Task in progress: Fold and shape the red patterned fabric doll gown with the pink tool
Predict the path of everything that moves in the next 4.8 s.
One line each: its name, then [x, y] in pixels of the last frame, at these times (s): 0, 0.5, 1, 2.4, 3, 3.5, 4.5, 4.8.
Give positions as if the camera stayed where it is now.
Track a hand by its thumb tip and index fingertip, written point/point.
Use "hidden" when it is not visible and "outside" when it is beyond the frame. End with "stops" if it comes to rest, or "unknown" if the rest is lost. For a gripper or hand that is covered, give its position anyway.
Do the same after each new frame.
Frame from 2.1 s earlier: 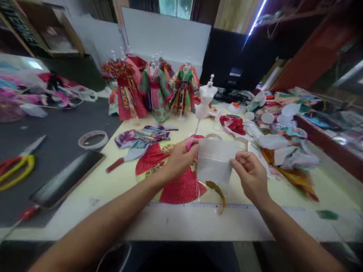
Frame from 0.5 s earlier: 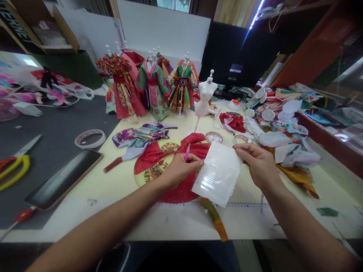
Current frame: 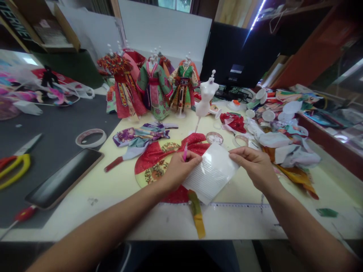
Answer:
pink pen-like tool: [185, 153] [185, 154] [183, 152] [156, 140] [169, 147] [173, 151] stops
clear plastic sheet of pearl stickers: [212, 172] [211, 172] [203, 178] [196, 154] [216, 171] outside [350, 176] [350, 176]
yellow-green fabric strip: [197, 213] [197, 213] [197, 213] [247, 182] [261, 185] [261, 185] [253, 183] [301, 170]
left hand: [202, 158]/[200, 164] [201, 156]/[200, 163] [198, 155]/[198, 160] [174, 136]/[167, 142] [191, 148]/[184, 154] [190, 151]/[189, 151] stops
right hand: [231, 156]/[229, 155] [230, 156]/[225, 152] [219, 161]/[214, 159] [243, 182]/[243, 186] [216, 181]/[212, 175] outside [249, 184]/[249, 190] [302, 168]/[295, 168]

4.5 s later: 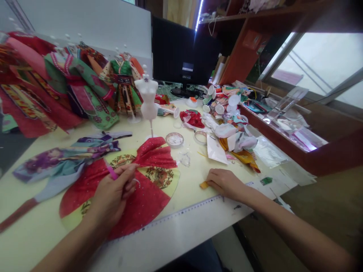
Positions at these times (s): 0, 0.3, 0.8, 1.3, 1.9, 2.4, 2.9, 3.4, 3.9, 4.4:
pink pen-like tool: [112, 172] [109, 172] [111, 171] [98, 165] [94, 184] [96, 173] [98, 170] [102, 172] [107, 190] [140, 166]
yellow-green fabric strip: [205, 184] [243, 156] hidden hidden hidden hidden hidden hidden hidden hidden
thin strip of pearl beads: [137, 183] [135, 183] [132, 176] [129, 168] [123, 170] [118, 171] [127, 166] [123, 166] [118, 166] [114, 166]
pale lavender fabric piece: [243, 141] [243, 141] [240, 132] [220, 120] stops
left hand: [137, 167]/[136, 167] [136, 166]/[136, 167] [132, 164]/[135, 166] [128, 164]/[126, 158] [113, 184]/[109, 160] [119, 169]/[115, 156] [120, 164]/[116, 156] [121, 168]/[117, 159] [121, 167]/[119, 158] [99, 164]/[103, 151]
right hand: [209, 180]/[210, 185] [246, 152]/[242, 153] [234, 138]/[236, 140] [228, 137]/[225, 130] [109, 185]/[101, 176] [123, 169]/[113, 168] [120, 194]/[102, 199] [128, 190]/[108, 196] [126, 197]/[108, 208] [126, 169]/[129, 166]

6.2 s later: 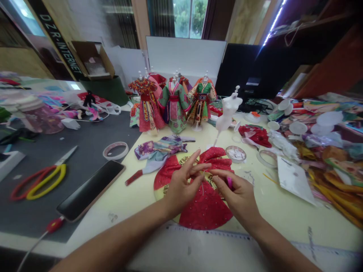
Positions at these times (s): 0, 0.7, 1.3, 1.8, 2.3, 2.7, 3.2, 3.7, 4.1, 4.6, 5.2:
pink pen-like tool: [229, 182] [228, 178] [222, 185] [221, 186] [223, 184] [223, 184] [218, 187] [228, 176] [224, 179] [224, 179] [229, 182]
thin strip of pearl beads: [204, 180] [210, 176] hidden hidden hidden hidden hidden [208, 173] [207, 176] [202, 172] [196, 168]
left hand: [204, 176]/[198, 150] [208, 184]/[207, 155] [209, 181]/[214, 178] [207, 180]/[210, 183] [207, 181]/[210, 183] [208, 180]/[210, 184] [204, 184]/[205, 190] [205, 173]/[204, 170] [204, 179]/[207, 172] [203, 179]/[210, 173] [204, 174]/[197, 162]
right hand: [214, 177]/[210, 172] [212, 175]/[212, 180] [211, 182]/[207, 184] [212, 182]/[207, 182] [212, 181]/[209, 182] [212, 181]/[208, 182] [212, 187]/[209, 190] [213, 173]/[213, 180] [209, 178]/[208, 183] [210, 179]/[205, 178] [236, 163]/[225, 177]

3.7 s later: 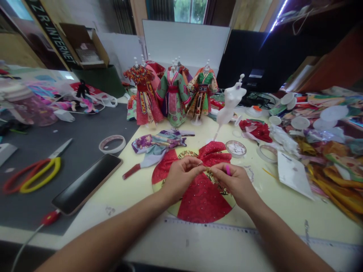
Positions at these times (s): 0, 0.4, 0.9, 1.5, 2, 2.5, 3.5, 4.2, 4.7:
pink pen-like tool: [228, 170] [224, 173] [223, 174] [229, 177] [228, 175] [229, 174] [223, 174] [221, 174] [218, 175]
thin strip of pearl beads: [208, 168] [206, 170] [201, 166] [195, 162] [196, 163] [196, 162] [196, 159] [198, 161] [199, 161]
left hand: [204, 167]/[203, 164] [203, 173]/[206, 166] [202, 173]/[209, 167] [204, 168]/[196, 156] [204, 168]/[197, 157] [204, 168]/[197, 157] [197, 161]/[194, 154] [203, 166]/[201, 159] [204, 166]/[202, 160]
right hand: [213, 167]/[212, 174] [208, 173]/[207, 177] [209, 173]/[204, 173] [237, 157]/[225, 172] [233, 163]/[223, 175] [233, 163]/[223, 174] [226, 160]/[222, 172] [224, 162]/[219, 173] [221, 162]/[217, 174]

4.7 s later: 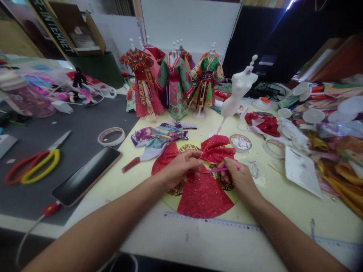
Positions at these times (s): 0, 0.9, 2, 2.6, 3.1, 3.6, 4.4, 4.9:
pink pen-like tool: [221, 170] [222, 167] [228, 158] [265, 142] [244, 144] [243, 143] [214, 170] [226, 170]
red and yellow patterned doll gown: [200, 181] [200, 181] [200, 178] [215, 170] [214, 170] [213, 171] stops
thin strip of pearl beads: [201, 156] [203, 169] hidden hidden hidden hidden hidden hidden
left hand: [206, 161]/[204, 154] [214, 179]/[214, 163] [190, 159]/[193, 141] [191, 157]/[190, 141] [185, 159]/[190, 142] [184, 157]/[182, 138] [181, 156]/[186, 137] [179, 148]/[181, 130]
right hand: [225, 157]/[219, 169] [219, 160]/[219, 168] [222, 173]/[218, 163] [253, 155]/[250, 144] [235, 164]/[233, 151] [235, 160]/[232, 151] [220, 187]/[215, 187] [230, 189]/[222, 186]

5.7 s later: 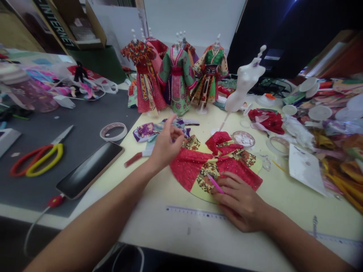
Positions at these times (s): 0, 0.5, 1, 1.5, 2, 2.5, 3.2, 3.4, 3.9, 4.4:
pink pen-like tool: [215, 184] [213, 190] [222, 188] [231, 163] [228, 163] [235, 160] [245, 155] [240, 158] [235, 165] [228, 174]
left hand: [183, 136]/[177, 114] [191, 155]/[198, 130] [188, 147]/[190, 123] [191, 155]/[198, 128] [196, 160]/[204, 135] [192, 154]/[199, 130] [213, 165]/[216, 158] [215, 171]/[219, 170] [220, 178]/[222, 180] [219, 182]/[222, 184]
right hand: [222, 204]/[213, 201] [222, 211]/[211, 207] [226, 209]/[217, 204] [226, 177]/[223, 169] [225, 178]/[221, 172] [230, 173]/[227, 166] [237, 173]/[233, 168] [231, 176]/[226, 171] [226, 181]/[222, 176] [225, 182]/[221, 181]

